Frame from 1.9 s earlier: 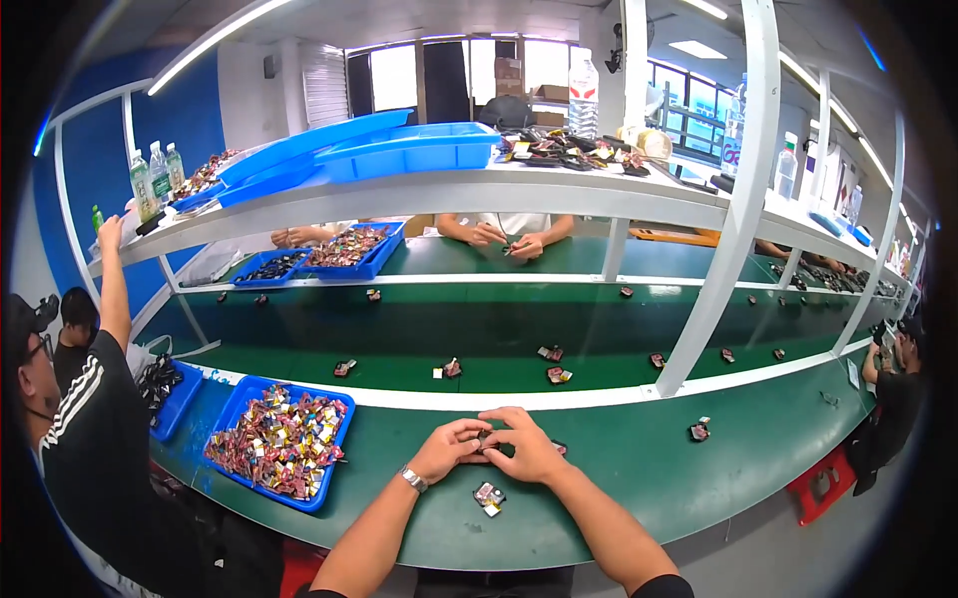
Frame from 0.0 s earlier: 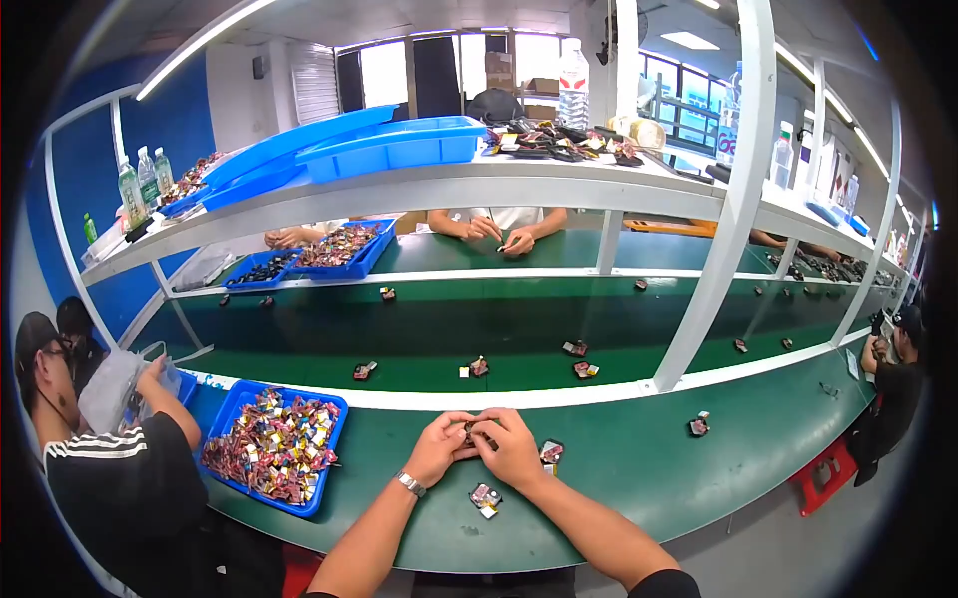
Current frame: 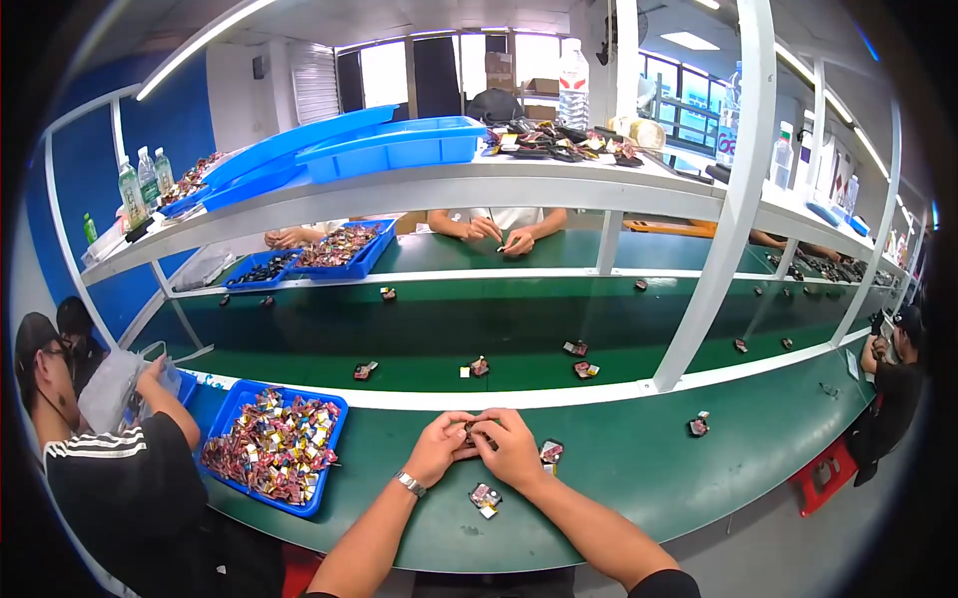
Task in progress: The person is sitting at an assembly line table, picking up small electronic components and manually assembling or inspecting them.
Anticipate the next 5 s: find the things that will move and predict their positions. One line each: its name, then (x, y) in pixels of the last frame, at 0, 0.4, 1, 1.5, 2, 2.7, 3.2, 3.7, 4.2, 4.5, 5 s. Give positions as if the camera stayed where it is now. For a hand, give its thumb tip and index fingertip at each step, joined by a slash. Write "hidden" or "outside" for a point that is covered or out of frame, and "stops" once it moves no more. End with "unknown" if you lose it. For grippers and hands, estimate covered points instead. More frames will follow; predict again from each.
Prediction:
small black electronic module with wires: (472, 432) (481, 431) (473, 420) (559, 367) stops
small black electronic module with wires: (575, 348) (575, 348) (575, 348) (592, 340) (601, 336) (463, 439) (471, 435) stops
right hand: (477, 435)/(477, 427) (477, 436)/(478, 429) (473, 432)/(474, 412) (560, 353)/(575, 342) (591, 353)/(604, 323) (487, 443)/(471, 411) (482, 443)/(481, 437) (478, 447)/(477, 442) (478, 441)/(474, 434) stops

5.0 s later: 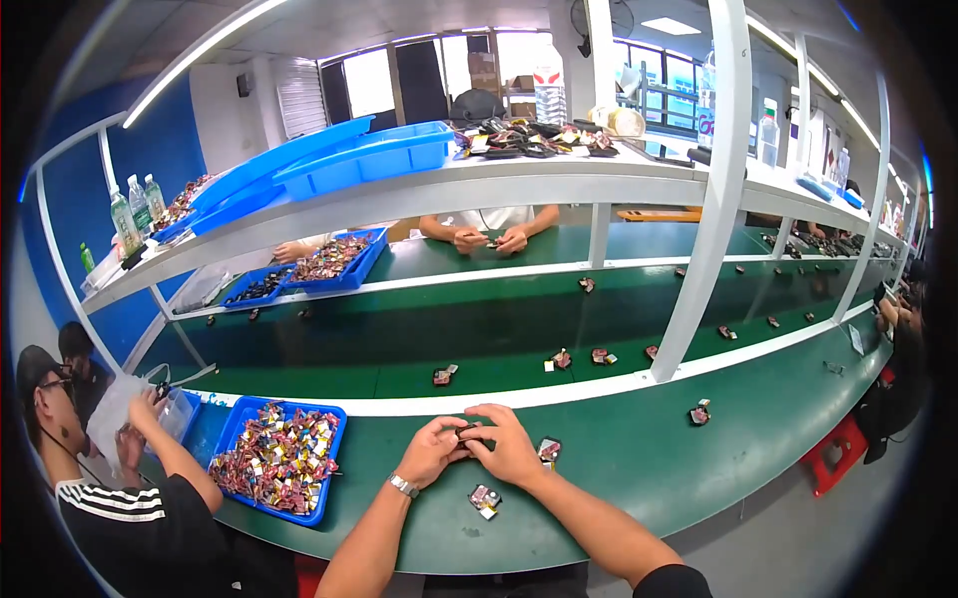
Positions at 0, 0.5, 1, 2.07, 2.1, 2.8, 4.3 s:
small black electronic module with wires: (465, 434) (463, 433) (461, 434) (396, 387) (401, 386) (470, 380) (470, 380)
small black electronic module with wires: (561, 360) (561, 360) (561, 360) (588, 356) (586, 358) (463, 436) (469, 436)
left hand: (457, 435)/(462, 423) (455, 434)/(460, 419) (455, 433)/(461, 419) (388, 379)/(384, 372) (387, 379)/(383, 369) (462, 431)/(471, 417) (466, 435)/(473, 423)
right hand: (472, 443)/(466, 434) (469, 437)/(468, 430) (467, 439)/(466, 430) (584, 367)/(596, 346) (581, 369)/(593, 346) (483, 448)/(472, 434) (477, 441)/(475, 433)

